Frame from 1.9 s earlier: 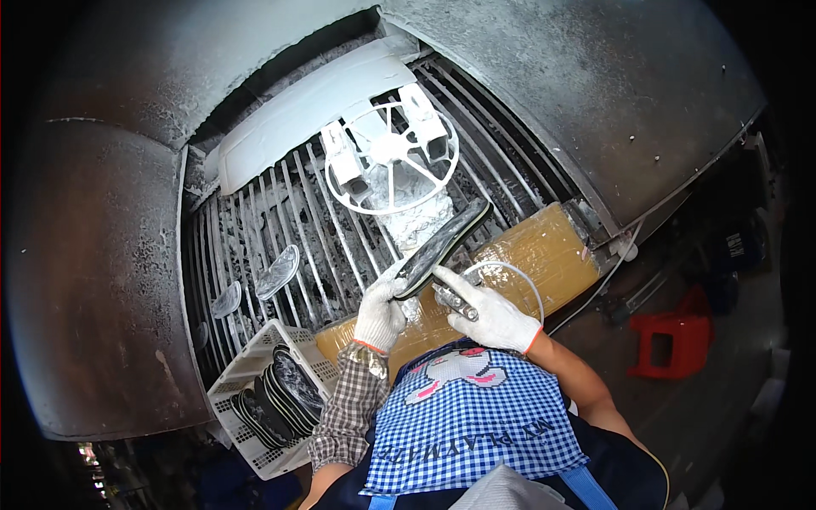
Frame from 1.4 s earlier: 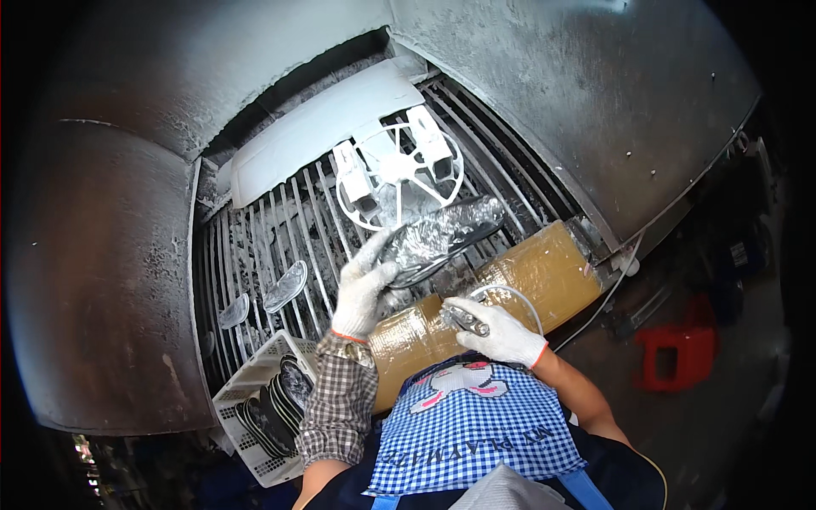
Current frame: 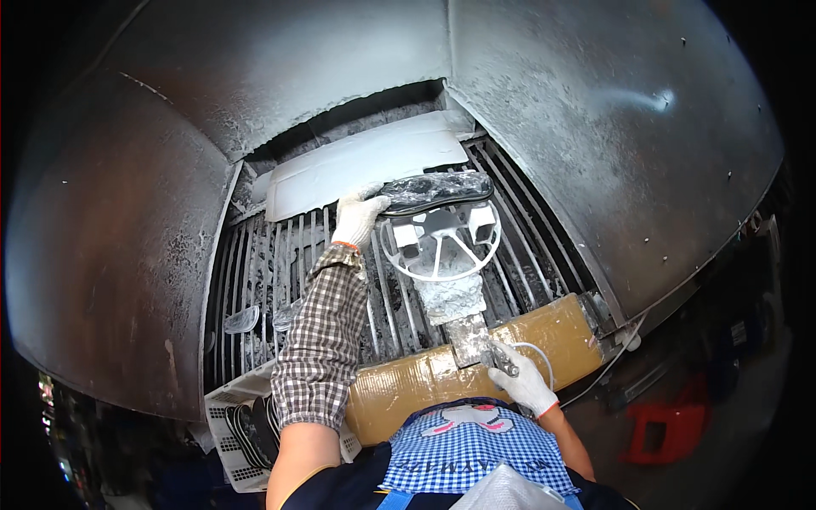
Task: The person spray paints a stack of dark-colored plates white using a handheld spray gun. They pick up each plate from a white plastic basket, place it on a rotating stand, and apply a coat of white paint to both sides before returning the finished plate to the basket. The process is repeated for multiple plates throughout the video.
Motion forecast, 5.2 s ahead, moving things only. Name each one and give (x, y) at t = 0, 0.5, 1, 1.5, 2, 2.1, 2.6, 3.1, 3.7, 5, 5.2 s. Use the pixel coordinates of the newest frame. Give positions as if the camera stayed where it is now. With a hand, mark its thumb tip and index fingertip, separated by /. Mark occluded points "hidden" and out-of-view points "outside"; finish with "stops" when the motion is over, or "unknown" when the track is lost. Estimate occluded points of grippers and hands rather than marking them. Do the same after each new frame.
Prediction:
metal spray gun: (497, 357) (516, 348) (495, 285) (482, 251) (504, 237) (507, 236) (507, 237) (530, 232) (537, 227) (550, 263) (548, 260)
left hand: (386, 199)/(382, 187) (377, 259)/(366, 253) (425, 280)/(432, 271) (440, 280)/(448, 269) (438, 277)/(445, 269) (438, 278)/(443, 269) (435, 280)/(443, 271) (434, 279)/(441, 269) (419, 282)/(428, 277) (404, 279)/(416, 271) (389, 275)/(406, 268)
right hand: (491, 374)/(493, 346) (509, 355)/(512, 332) (487, 301)/(483, 263) (477, 263)/(475, 229) (497, 249)/(497, 222) (498, 248)/(501, 221) (503, 247)/(504, 222) (523, 236)/(531, 210) (532, 229)/(533, 207) (548, 270)/(547, 242) (545, 268)/(546, 241)

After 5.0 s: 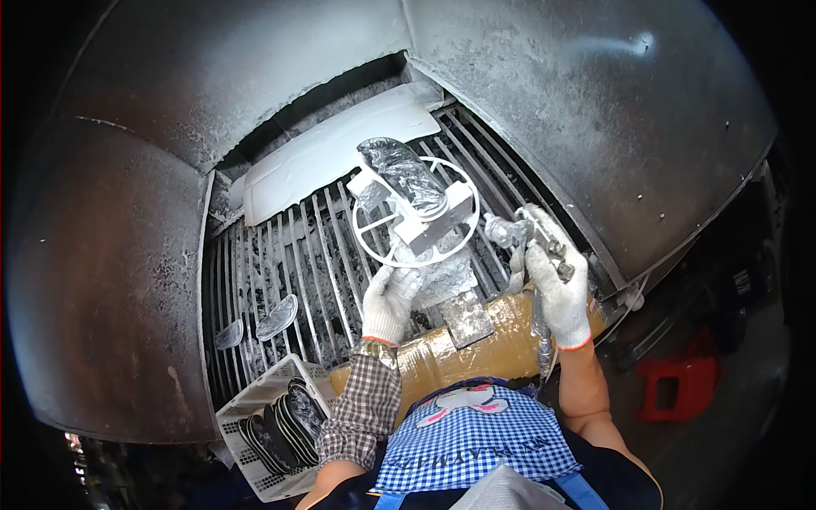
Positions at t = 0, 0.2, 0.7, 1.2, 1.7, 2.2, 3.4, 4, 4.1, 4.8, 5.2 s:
metal spray gun: (532, 238) (530, 234) (493, 228) (497, 205) (481, 224) (489, 219) (536, 216) (536, 233) (532, 236) (496, 221) (525, 215)
left hand: (384, 269)/(397, 258) (368, 267)/(385, 256) (340, 260)/(357, 254) (322, 247)/(343, 239) (376, 267)/(387, 263) (386, 270)/(401, 261) (343, 263)/(357, 257) (389, 268)/(402, 255) (383, 269)/(396, 257) (346, 251)/(360, 250) (372, 265)/(385, 258)
right hand: (529, 247)/(526, 214) (526, 245)/(525, 213) (488, 242)/(484, 211) (493, 213)/(491, 184) (473, 236)/(473, 202) (482, 228)/(484, 197) (528, 223)/(530, 193) (535, 242)/(535, 210) (532, 248)/(530, 213) (486, 229)/(484, 197) (523, 225)/(524, 193)

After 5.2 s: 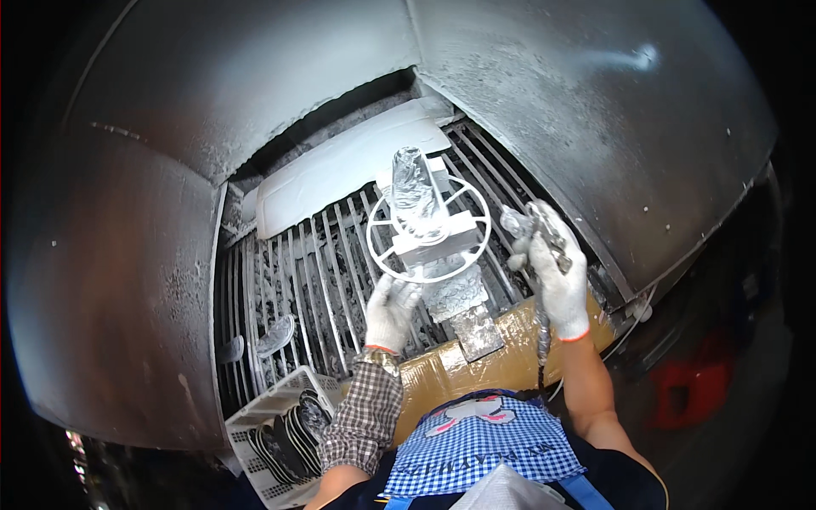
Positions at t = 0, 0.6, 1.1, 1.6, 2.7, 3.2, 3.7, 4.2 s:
metal spray gun: (535, 231) (543, 277) (515, 277) (451, 264) (527, 254) (534, 264) (548, 270) (544, 271)
white wheel-shaped rotating stand: (428, 228) (409, 237) (406, 242) (406, 241) (398, 245) (417, 240) stops
left hand: (386, 279)/(398, 272) (425, 271)/(433, 262) (443, 269)/(452, 262) (455, 269)/(465, 258) (462, 262)/(470, 256) (442, 209)/(439, 210) (443, 209)/(421, 197) (438, 209)/(418, 197)
right hand: (533, 241)/(534, 209) (541, 287)/(547, 256) (508, 293)/(510, 254) (445, 285)/(440, 243) (522, 262)/(528, 228) (529, 275)/(533, 240) (543, 279)/(545, 250) (539, 279)/(542, 250)

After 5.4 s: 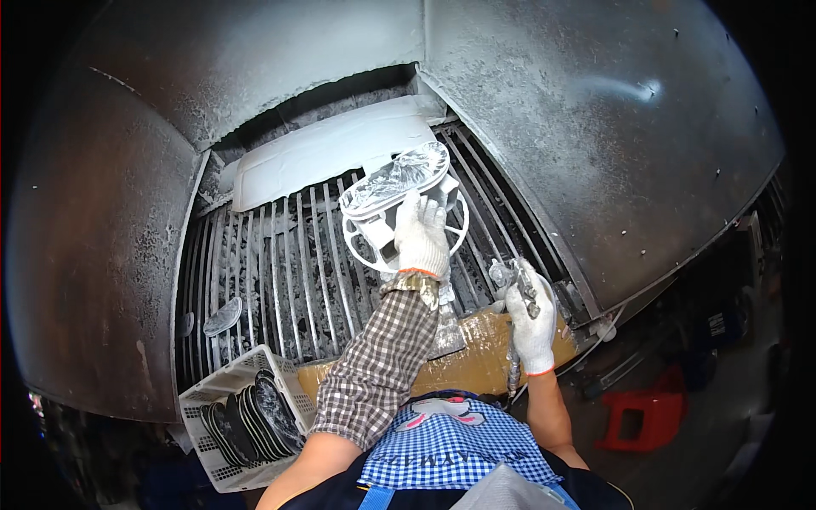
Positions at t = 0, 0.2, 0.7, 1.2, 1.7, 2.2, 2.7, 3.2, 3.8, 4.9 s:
film-covered black shoe sole: (395, 178) (394, 181) (380, 168) (325, 281) (310, 292) (292, 276) stops
film-covered black shoe sole: (277, 409) (277, 409) (277, 409) (277, 409) (277, 409) (277, 409) (313, 388) (312, 394) (289, 383) (452, 323)
metal spray gun: (518, 280) (518, 282) (532, 280) (528, 288) (528, 288) (526, 284) (518, 285) (524, 292) (526, 295) (525, 309)
left hand: (407, 193)/(414, 194) (409, 185)/(413, 177) (389, 179)/(386, 177) (326, 287)/(323, 284) (308, 293)/(306, 294) (355, 279)/(354, 275) (305, 366)/(269, 366) (317, 393)/(268, 369) (255, 376)/(236, 359) (423, 346)/(417, 335)
right hand: (510, 291)/(520, 262) (512, 293)/(523, 263) (528, 283)/(531, 261) (527, 289)/(525, 272) (529, 288)/(527, 274) (526, 286)/(524, 270) (519, 288)/(512, 272) (524, 297)/(519, 279) (525, 301)/(520, 284) (523, 317)/(522, 295)

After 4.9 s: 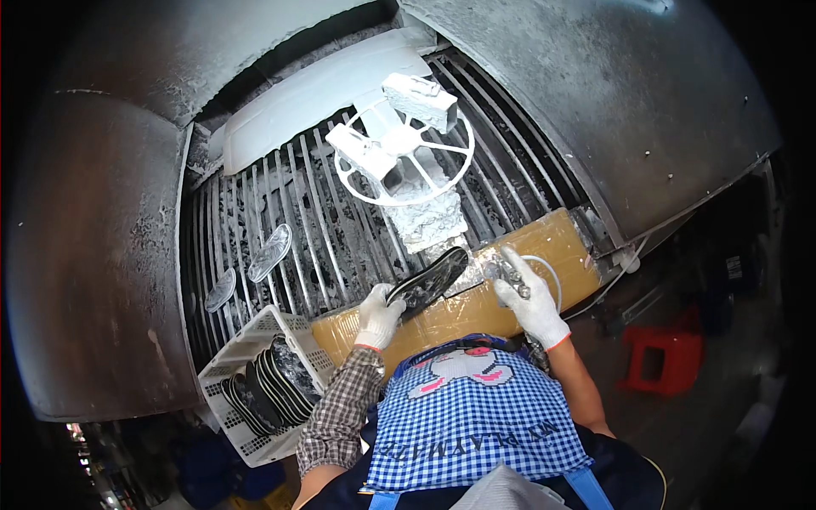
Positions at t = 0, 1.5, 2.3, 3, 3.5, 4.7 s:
film-covered black shoe sole: (427, 283) (452, 244) (372, 104) (379, 107) stops
metal spray gun: (505, 272) (485, 270) (527, 267) (527, 267) (526, 266) (432, 199)
left hand: (402, 307)/(397, 294) (404, 280)/(419, 260) (331, 124)/(328, 106) (332, 127)/(317, 118) (328, 136)/(326, 129) (418, 214)/(424, 201)
right hand: (498, 285)/(505, 250) (481, 284)/(488, 241) (517, 274)/(526, 246) (519, 274)/(525, 247) (517, 276)/(524, 249) (432, 223)/(425, 163)

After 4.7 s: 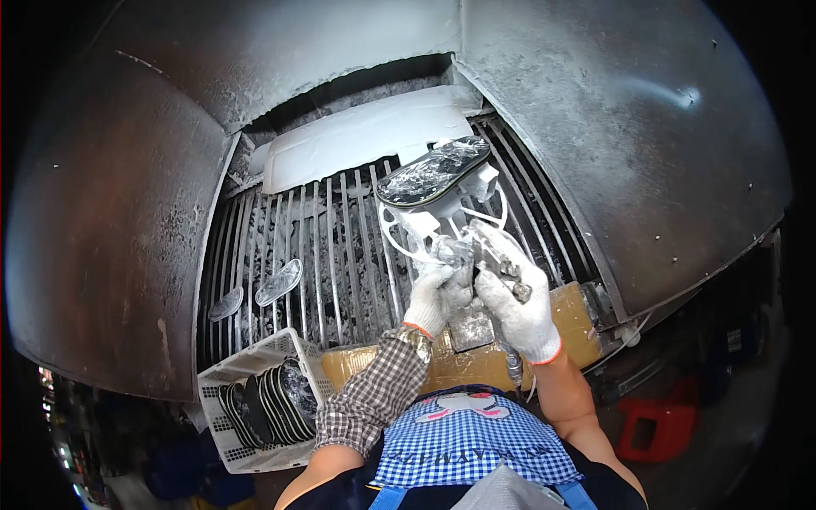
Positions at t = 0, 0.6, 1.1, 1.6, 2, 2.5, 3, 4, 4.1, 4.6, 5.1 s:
metal spray gun: (482, 256) (498, 231) (520, 221) (537, 213) (556, 215) (558, 227) (562, 243) (529, 246) (528, 236) (519, 237) (513, 228)
left hand: (449, 269)/(456, 258) (445, 271)/(452, 257) (441, 272)/(446, 258) (430, 273)/(438, 258) (415, 270)/(424, 256) (386, 263)/(394, 251) (411, 266)/(420, 258) (371, 250)/(381, 244) (368, 247)/(376, 241) (359, 239)/(367, 234) (385, 261)/(397, 254)
right hand: (480, 276)/(480, 226) (497, 242)/(500, 207) (516, 231)/(517, 203) (536, 218)/(538, 191) (555, 222)/(560, 195) (554, 233)/(560, 205) (562, 250)/(565, 221) (528, 256)/(526, 225) (523, 247)/(523, 215) (514, 244)/(516, 212) (506, 238)/(509, 208)

